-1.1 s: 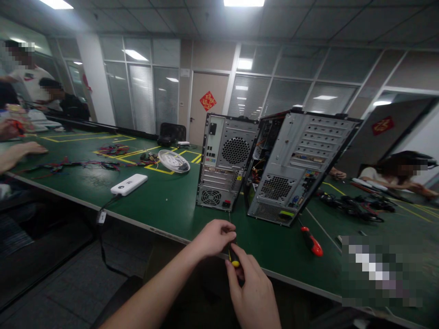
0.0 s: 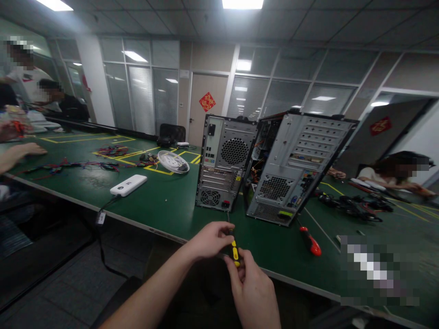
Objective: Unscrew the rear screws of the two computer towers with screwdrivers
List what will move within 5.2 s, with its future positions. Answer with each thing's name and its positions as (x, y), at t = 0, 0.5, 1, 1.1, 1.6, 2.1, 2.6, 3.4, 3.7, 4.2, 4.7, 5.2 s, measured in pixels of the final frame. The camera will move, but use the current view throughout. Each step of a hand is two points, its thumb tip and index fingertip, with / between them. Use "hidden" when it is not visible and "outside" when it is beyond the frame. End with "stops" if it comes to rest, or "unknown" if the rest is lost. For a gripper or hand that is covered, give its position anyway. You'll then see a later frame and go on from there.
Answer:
right hand: (229, 257)/(232, 256) (234, 263)/(230, 248) (233, 259)/(233, 248) (233, 259)/(233, 248) (230, 259)/(232, 253) (230, 263)/(226, 247) (231, 262)/(230, 246) (228, 259)/(232, 256) (229, 263)/(226, 247) (232, 261)/(229, 249) (232, 260)/(232, 250) (231, 259)/(234, 256)

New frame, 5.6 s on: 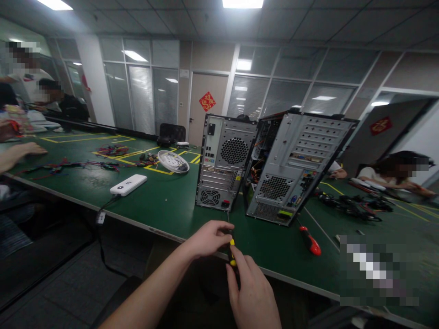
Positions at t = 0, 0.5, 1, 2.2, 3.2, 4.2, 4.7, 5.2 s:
right hand: (230, 262)/(230, 247) (233, 262)/(230, 248) (233, 260)/(231, 252) (232, 263)/(228, 249) (231, 260)/(233, 260) (231, 257)/(234, 266) (230, 261)/(233, 247) (232, 263)/(229, 248)

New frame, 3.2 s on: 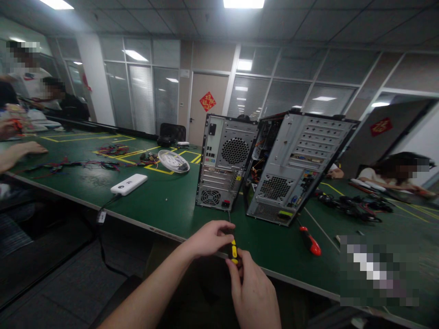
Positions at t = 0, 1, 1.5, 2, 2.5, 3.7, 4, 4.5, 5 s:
right hand: (231, 260)/(233, 260) (232, 257)/(234, 266) (231, 261)/(234, 247) (232, 263)/(229, 248) (234, 262)/(232, 252) (230, 258)/(234, 265) (230, 257)/(235, 268) (230, 257)/(235, 269) (230, 262)/(230, 250)

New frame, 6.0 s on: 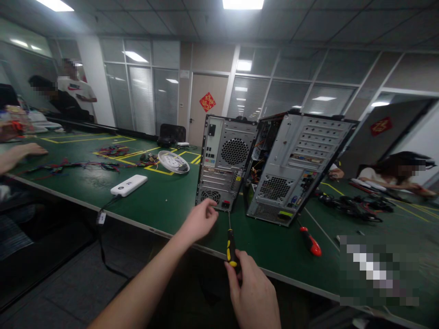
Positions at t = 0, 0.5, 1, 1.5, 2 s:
left hand: (217, 213)/(217, 207) (210, 194)/(201, 174) (210, 198)/(203, 179) stops
right hand: (230, 261)/(232, 256) (231, 259)/(230, 249) (229, 261)/(222, 253) (229, 261)/(223, 250) (228, 260)/(224, 249)

